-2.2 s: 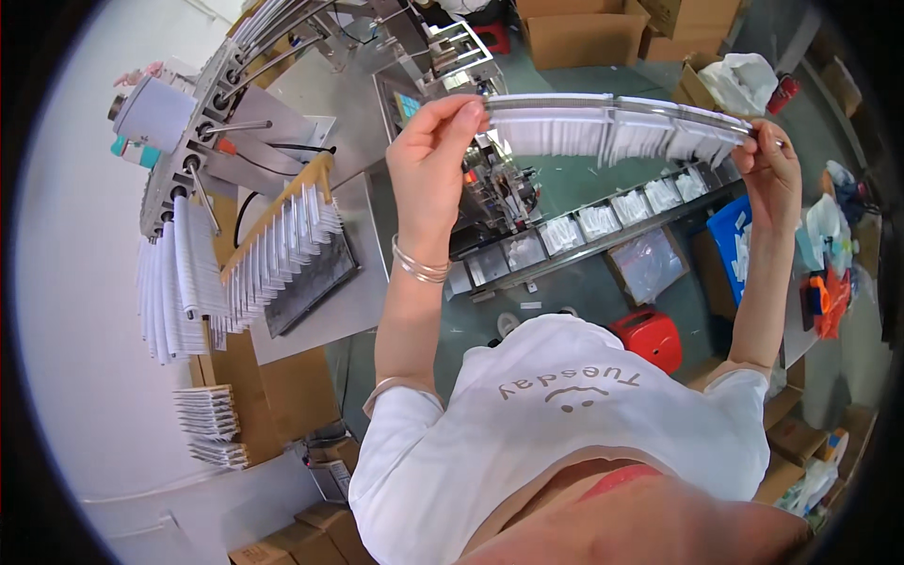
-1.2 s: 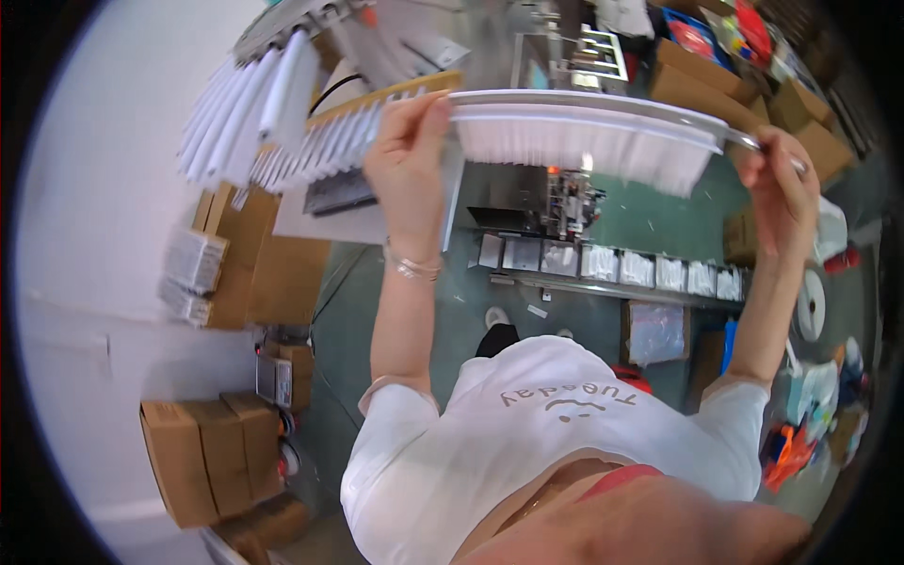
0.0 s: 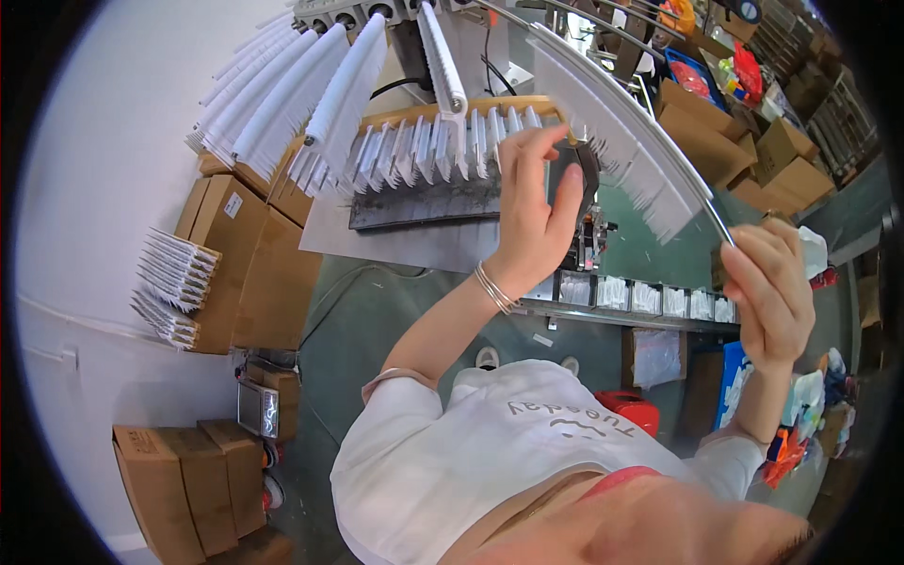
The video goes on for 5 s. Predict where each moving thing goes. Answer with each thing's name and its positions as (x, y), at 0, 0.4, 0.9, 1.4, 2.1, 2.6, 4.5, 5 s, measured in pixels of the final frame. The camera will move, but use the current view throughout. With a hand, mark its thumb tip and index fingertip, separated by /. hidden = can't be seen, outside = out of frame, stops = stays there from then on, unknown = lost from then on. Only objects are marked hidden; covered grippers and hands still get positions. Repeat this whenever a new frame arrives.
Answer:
long metal rod: (650, 130) (560, 50) (629, 137) (647, 282) (320, 253) (273, 250) (303, 263) (401, 429)
bunch of white tags: (621, 137) (530, 52) (522, 52) stops
bunch of white tags: hidden hidden hidden hidden (302, 173) (302, 173) (316, 269) (422, 416)
left hand: (566, 172)/(559, 131) (551, 211)/(540, 174) (549, 223)/(542, 193) (470, 259)/(472, 250) (301, 178)/(315, 168) (319, 165)/(328, 159) (321, 197)/(330, 189) (495, 344)/(496, 356)
right hand: (720, 289)/(732, 247) (638, 125)/(627, 104) (679, 257)/(666, 176) (757, 387)/(729, 366) (329, 360)/(355, 338) (232, 324)/(254, 326) (266, 344)/(292, 346) (335, 468)/(342, 474)

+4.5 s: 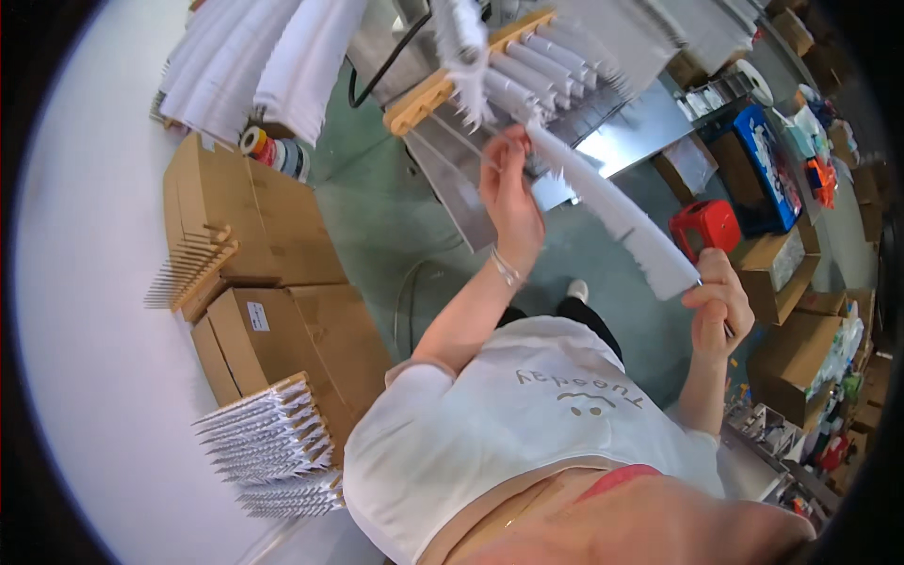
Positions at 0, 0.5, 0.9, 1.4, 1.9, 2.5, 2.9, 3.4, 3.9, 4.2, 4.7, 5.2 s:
long metal rod: (621, 212) (727, 300) (755, 290) (771, 201) (785, 120) outside outside outside outside (777, 0) outside outside
bunch of white tags: (619, 215) (719, 280) (755, 278) (767, 195) (782, 120) (731, 3) outside outside (757, 7) (759, 9) outside outside
left hand: (516, 148)/(517, 134) (714, 189)/(716, 198) (782, 217)/(782, 225) (782, 128)/(781, 133) (796, 161)/(791, 160) outside outside outside outside outside outside (732, 12)/(727, 1)
right hand: (712, 307)/(695, 296) (726, 378)/(739, 371) (791, 223)/(786, 225) (776, 128)/(772, 130) (776, 79)/(772, 83) outside outside unknown

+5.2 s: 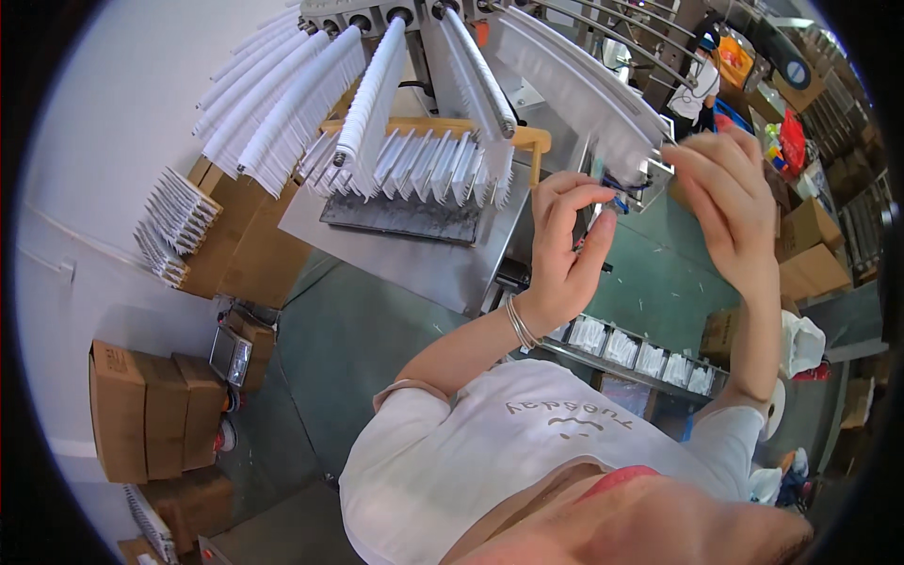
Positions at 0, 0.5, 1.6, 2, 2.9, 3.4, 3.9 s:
long metal rod: (607, 88) (675, 171) (713, 273) (552, 384) (274, 241) (282, 223) (278, 226)
bunch of white tags: (579, 92) (558, 87) stops
left hand: (606, 218)/(606, 196) (590, 191)/(586, 178) (670, 285)/(663, 272) (627, 401)/(657, 343) (283, 236)/(256, 203) (328, 147)/(343, 142) (330, 154)/(344, 146)
right hand: (685, 189)/(684, 161) (724, 292)/(708, 215) (768, 415)/(753, 382) (665, 360)/(664, 335) (259, 355)/(276, 334) (241, 320)/(271, 305) (215, 294)/(235, 302)

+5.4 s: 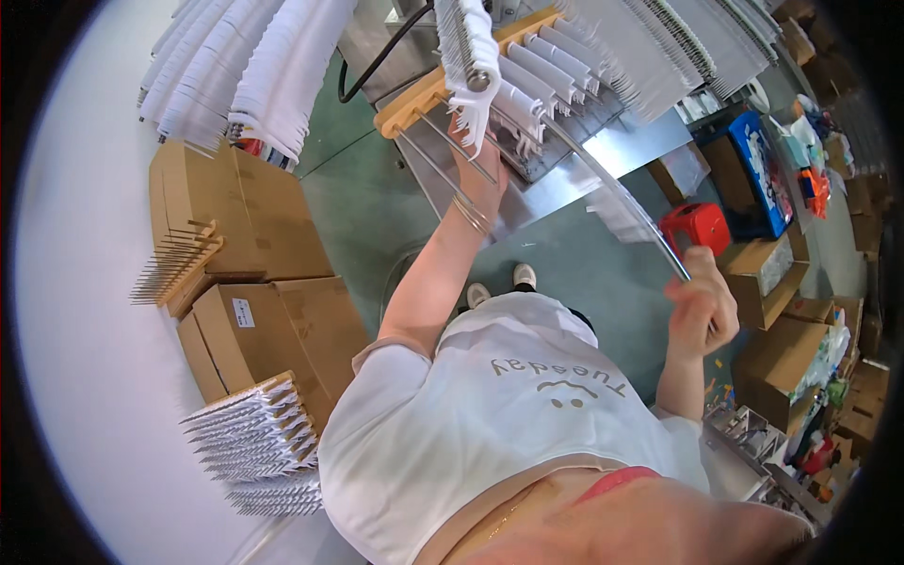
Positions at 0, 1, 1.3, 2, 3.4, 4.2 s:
long metal rod: (616, 188) (597, 140) (628, 171) (691, 305) (779, 136) outside
bunch of white tags: (619, 212) (598, 153) (626, 183) (652, 282) (764, 153) (689, 8)
left hand: (477, 102)/(482, 91) (497, 79)/(506, 66) (528, 113)/(538, 113) (711, 202)/(708, 216) (779, 178)/(776, 175) (731, 2)/outside
right hand: (708, 303)/(682, 292) (678, 217)/(664, 229) (735, 291)/(707, 287) (658, 401)/(673, 393) (776, 92)/(773, 101) outside

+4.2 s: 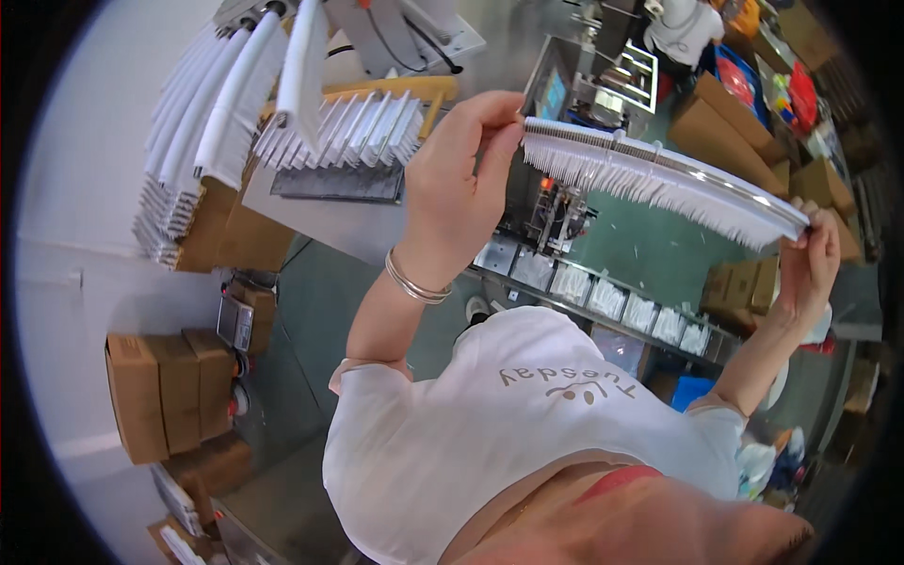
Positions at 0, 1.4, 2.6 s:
long metal rod: (671, 161) (586, 190) (590, 208)
bunch of white tags: (657, 181) (548, 210) (550, 223)
left hand: (514, 133)/(513, 100) (475, 67)/(508, 51) (453, 93)/(493, 69)
right hand: (823, 237)/(813, 219) (639, 448)/(667, 408) (650, 423)/(675, 391)

